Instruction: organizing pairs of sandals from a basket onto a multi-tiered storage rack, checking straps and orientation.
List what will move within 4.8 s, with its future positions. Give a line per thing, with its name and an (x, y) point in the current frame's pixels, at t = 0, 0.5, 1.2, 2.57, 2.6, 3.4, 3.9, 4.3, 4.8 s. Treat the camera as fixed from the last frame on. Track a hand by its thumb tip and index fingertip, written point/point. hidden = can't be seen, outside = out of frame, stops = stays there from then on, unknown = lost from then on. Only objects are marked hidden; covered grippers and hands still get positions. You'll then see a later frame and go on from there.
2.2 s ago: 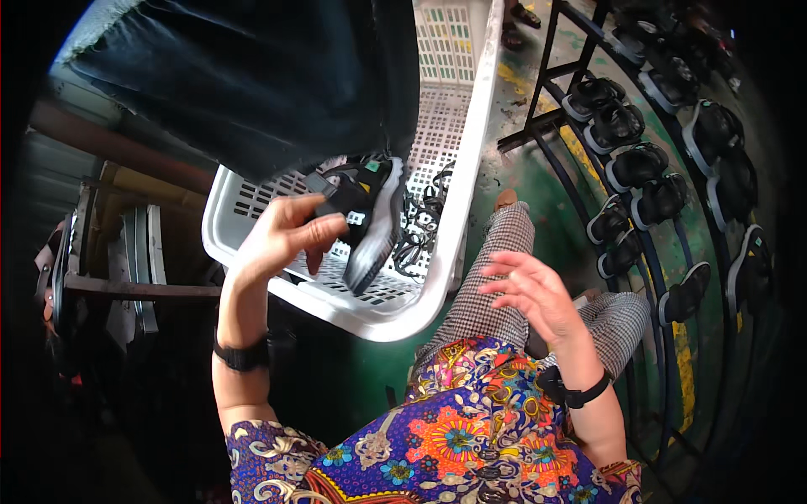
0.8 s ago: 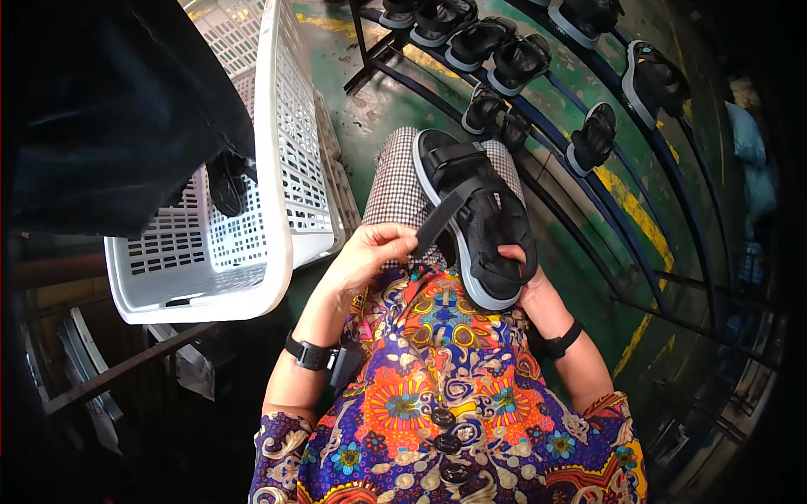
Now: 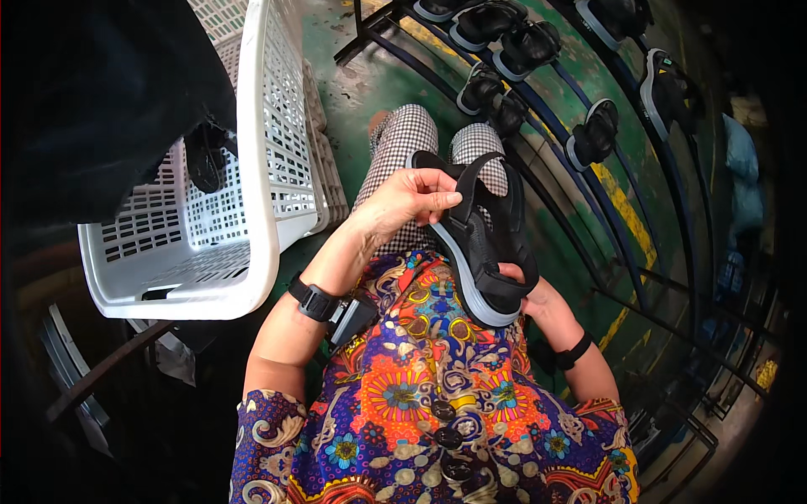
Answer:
black sandal with grey sole: (482, 242) (478, 234) (475, 234) (475, 232) (475, 232) (457, 237) (453, 230) (499, 179) (520, 171)
left hand: (458, 197)/(455, 197) (455, 198)/(459, 199) (468, 203)/(464, 203) (453, 223)/(465, 211) (453, 220)/(464, 210) (423, 154)/(422, 149) (488, 174)/(493, 161) (447, 205)/(444, 179) (484, 223)/(478, 183)
right hand: (499, 268)/(479, 256) (498, 254)/(512, 228) (478, 235)/(492, 221) (484, 215)/(486, 217) (484, 216)/(487, 217) (453, 261)/(475, 266) (464, 248)/(475, 252) (550, 192)/(516, 179) (564, 188)/(529, 171)

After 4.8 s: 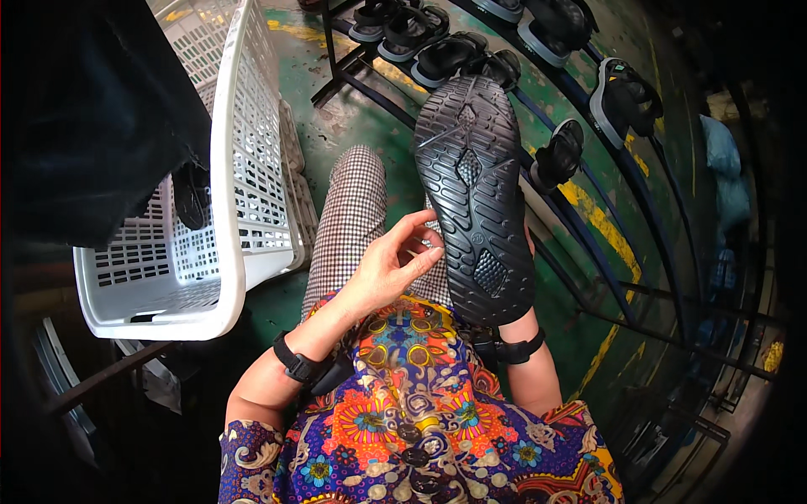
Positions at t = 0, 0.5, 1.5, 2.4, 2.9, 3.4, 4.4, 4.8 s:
black sandal with grey sole: (474, 202) (545, 193) hidden hidden hidden hidden hidden hidden
black sandal with grey sole: hidden hidden hidden hidden hidden (182, 231) (340, 189) (455, 228)
left hand: (438, 254)/(433, 217) (432, 271)/(438, 238) (672, 300)/(711, 250) (270, 71)/(284, 64) (166, 201)/(170, 199) (201, 228)/(200, 237) (405, 222)/(387, 180) (350, 180)/(375, 174)
right hand: (520, 213)/(481, 200) (595, 235)/(568, 203) unknown

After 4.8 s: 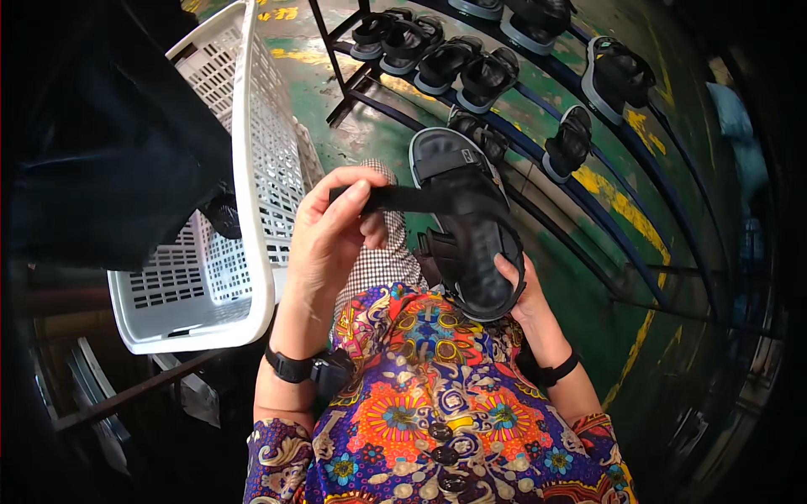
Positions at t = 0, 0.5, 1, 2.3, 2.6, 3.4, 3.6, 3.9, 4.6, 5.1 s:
black sandal with grey sole: (467, 224) (450, 250) (449, 276) (454, 271) (451, 267) (450, 271) (451, 272) (450, 273) stops
left hand: (356, 188)/(379, 180) (396, 306)/(411, 298) (419, 251)/(418, 255) (440, 258)/(448, 262) (450, 249)/(457, 255) (453, 234)/(452, 247) (450, 236)/(448, 247) (452, 242)/(450, 250) (441, 261)/(437, 269) (449, 282)/(448, 275)
right hand: (498, 255)/(489, 236) (489, 264)/(467, 250) (470, 286)/(450, 261) (526, 262)/(523, 245) (463, 275)/(463, 251) (461, 265)/(461, 248) (462, 270)/(457, 251) (466, 273)/(458, 252) (461, 281)/(459, 269) (463, 281)/(468, 268)

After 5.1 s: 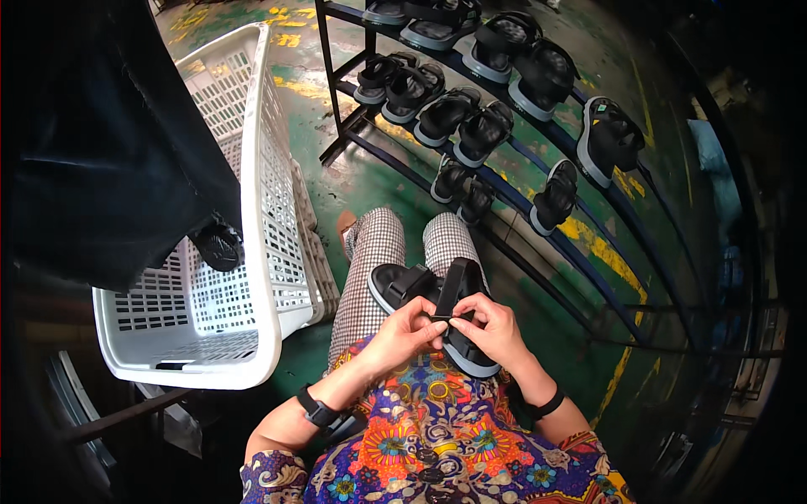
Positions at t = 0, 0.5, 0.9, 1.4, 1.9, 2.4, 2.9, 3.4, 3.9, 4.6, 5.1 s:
black sandal with grey sole: (439, 312) (435, 304) (434, 310) (463, 266) (455, 210) (483, 207) (484, 202) (461, 210) (474, 205) (464, 200) (467, 205)
left hand: (443, 324)/(441, 317) (391, 287)/(406, 281) (458, 281)/(464, 266) (430, 314)/(418, 268) (450, 303)/(450, 265) (477, 323)/(461, 250) (475, 297)/(460, 255) (461, 294)/(439, 254) (461, 301)/(429, 243) (456, 294)/(421, 236) (456, 298)/(422, 239)
right hand: (455, 323)/(460, 312) (442, 342)/(452, 331) (438, 347)/(449, 340) (495, 281)/(490, 280) (442, 307)/(442, 286) (487, 261)/(488, 236) (486, 262)/(500, 233) (484, 264)/(500, 241) (494, 265)/(503, 252) (491, 263)/(499, 253) (487, 264)/(496, 246)

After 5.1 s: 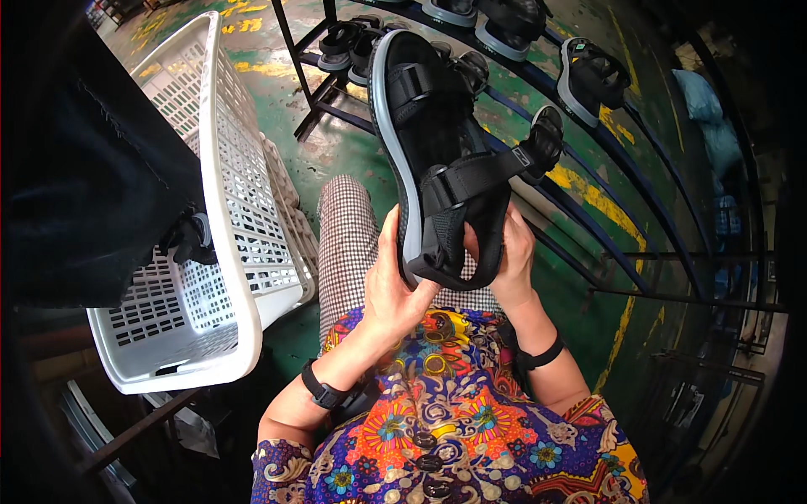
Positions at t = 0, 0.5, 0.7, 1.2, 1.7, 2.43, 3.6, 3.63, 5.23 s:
black sandal with grey sole: (441, 164) (482, 202) (458, 199) (450, 189) (448, 193) (459, 187) (508, 177) (515, 175) hidden
black sandal with grey sole: (192, 237) (192, 237) (192, 237) (192, 237) (192, 237) (192, 237) (192, 237) (192, 237) (209, 242)
left hand: (441, 266)/(396, 206) (447, 291)/(421, 231) (440, 277)/(415, 227) (437, 276)/(405, 224) (434, 281)/(400, 224) (436, 276)/(407, 219) (479, 312)/(492, 296) (479, 310)/(492, 294) (211, 229)/(208, 233)
right hand: (471, 226)/(480, 206) (503, 209)/(505, 198) (496, 227)/(498, 217) (473, 249)/(479, 238) (467, 248)/(473, 233) (479, 257)/(479, 230) (498, 228)/(463, 233) (496, 230)/(466, 240) unknown

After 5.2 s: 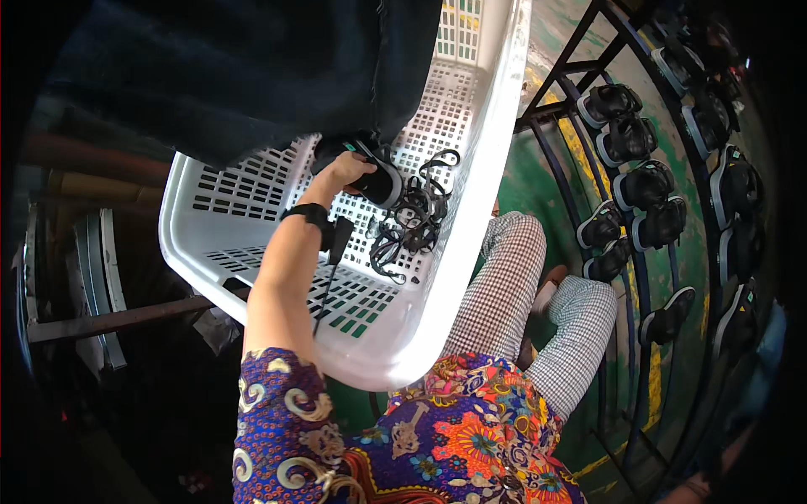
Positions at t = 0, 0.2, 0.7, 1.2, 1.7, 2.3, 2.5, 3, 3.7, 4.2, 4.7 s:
black sandal with grey sole: (361, 170) (353, 180) (525, 248) (597, 299) (586, 326) (584, 347) (569, 358) (555, 364) (553, 372) stops
left hand: (376, 162)/(365, 160) (342, 156)/(345, 158) (550, 400)/(573, 390) (587, 363)/(602, 342) (569, 264)/(571, 236) (578, 365)/(580, 360) (584, 357)/(585, 349) (576, 344)/(574, 343) (565, 358)/(565, 357) (576, 367)/(573, 366) (574, 363)/(571, 364)

